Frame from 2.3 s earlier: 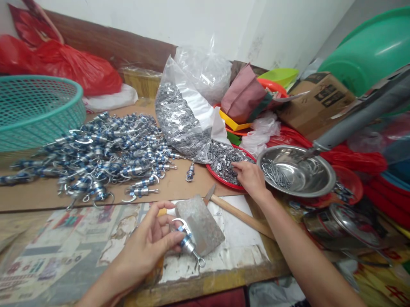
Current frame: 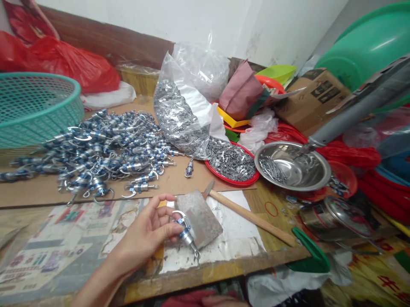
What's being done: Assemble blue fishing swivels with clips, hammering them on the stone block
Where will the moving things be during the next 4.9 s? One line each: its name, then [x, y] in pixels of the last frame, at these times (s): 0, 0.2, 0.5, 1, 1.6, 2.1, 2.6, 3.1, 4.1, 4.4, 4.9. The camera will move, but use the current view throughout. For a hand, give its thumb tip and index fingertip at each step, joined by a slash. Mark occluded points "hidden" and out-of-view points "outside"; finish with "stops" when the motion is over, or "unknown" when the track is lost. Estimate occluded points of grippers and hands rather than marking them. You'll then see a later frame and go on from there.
wooden-handled hammer: [245, 214] [245, 214] [245, 214] [235, 207] [235, 229] [236, 213] [233, 215] stops
left hand: [185, 222]/[175, 201] [185, 222]/[175, 201] [185, 222]/[175, 201] [184, 222]/[174, 201] [184, 224]/[173, 200] [184, 223]/[179, 203] [183, 229]/[188, 231] [186, 230]/[194, 222] [190, 232]/[198, 231] [185, 233]/[193, 237] [185, 227]/[178, 202]

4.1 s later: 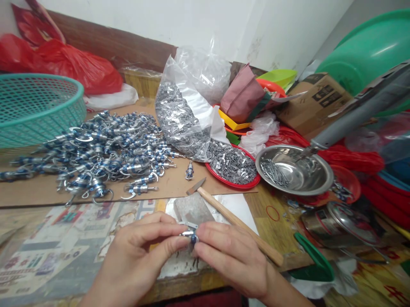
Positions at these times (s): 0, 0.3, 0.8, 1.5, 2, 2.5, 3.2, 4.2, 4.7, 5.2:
blue and silver fishing swivel with hook: [192, 236] [192, 235] [185, 239] [186, 245] [186, 247] [187, 246] [187, 246] [186, 246] [187, 246] [194, 241]
wooden-handled hammer: [234, 220] [234, 220] [234, 220] [234, 220] [234, 220] [234, 220] [234, 220] [245, 234] [242, 230] [232, 207]
left hand: [189, 236]/[198, 235] [184, 237]/[192, 242] [184, 230]/[177, 204] [189, 232]/[177, 203] [188, 232]/[177, 204] [189, 232]/[177, 204] [190, 231]/[178, 204] [190, 231]/[176, 203] [189, 231]/[181, 211] [185, 239]/[188, 237]
right hand: [208, 258]/[193, 251] [206, 251]/[191, 248] [222, 184]/[217, 184] [205, 219]/[194, 217] [192, 237]/[184, 243] [195, 226]/[191, 234] [186, 232]/[181, 237] [262, 256]/[246, 229] [246, 240]/[233, 217] [220, 213]/[209, 213]

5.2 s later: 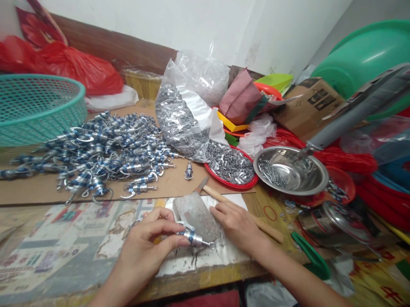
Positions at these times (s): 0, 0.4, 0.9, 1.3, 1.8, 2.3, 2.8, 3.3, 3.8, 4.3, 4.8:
blue and silver fishing swivel with hook: [193, 239] [188, 235] [195, 235] [195, 236] [188, 234] [191, 231] [187, 239] [186, 241] [183, 240] [182, 235] [187, 243]
left hand: [184, 236]/[187, 235] [186, 234]/[189, 218] [190, 239]/[195, 237] [188, 236]/[197, 237] [187, 237]/[194, 219] [185, 231]/[192, 236] [186, 236]/[181, 210] [183, 238]/[176, 213] [185, 238]/[178, 215] [186, 238]/[184, 224] [186, 240]/[188, 234]
right hand: [219, 212]/[208, 212] [192, 227]/[184, 227] [202, 215]/[199, 218] [202, 217]/[192, 216] [191, 237]/[186, 238] [208, 248]/[189, 242] [228, 187]/[221, 187] [231, 177]/[226, 177] [192, 241]/[182, 236] [197, 246]/[184, 235] [216, 222]/[203, 211]

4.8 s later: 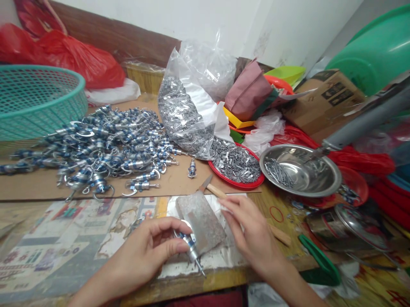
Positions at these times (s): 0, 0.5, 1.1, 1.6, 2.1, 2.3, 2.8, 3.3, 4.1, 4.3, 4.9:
wooden-handled hammer: [227, 199] [247, 230] [260, 235] [225, 204] [222, 200] stops
blue and silver fishing swivel with hook: [136, 225] [136, 225] [136, 225] [136, 225] [136, 225] [136, 225] [136, 225] [136, 225] [141, 216] [142, 214] [122, 236]
left hand: [189, 244]/[191, 237] [187, 242]/[179, 225] [188, 241]/[178, 224] [189, 240]/[183, 225] [190, 242]/[187, 223] [189, 241]/[181, 220] [188, 241]/[182, 219] [188, 240]/[180, 209] [189, 243]/[180, 240] stops
right hand: [221, 224]/[207, 212] [244, 232]/[237, 217] [254, 237]/[238, 221] [217, 202]/[208, 194] [177, 228]/[169, 229] [201, 218]/[194, 219] [202, 231]/[201, 241] [190, 207]/[171, 204] [157, 211]/[161, 216] [157, 217]/[148, 224] [198, 169]/[194, 169]

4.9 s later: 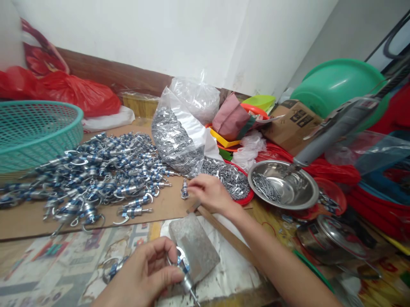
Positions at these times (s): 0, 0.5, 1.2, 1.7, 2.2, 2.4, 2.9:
left hand: [188, 270]/[175, 266] [188, 270]/[174, 266] [186, 270]/[174, 257] stops
right hand: [191, 191]/[187, 191] [230, 183]/[229, 181] [207, 247]/[200, 247] [203, 254]/[187, 258] [183, 261]/[176, 261] [185, 259]/[178, 263] [204, 235]/[198, 236]

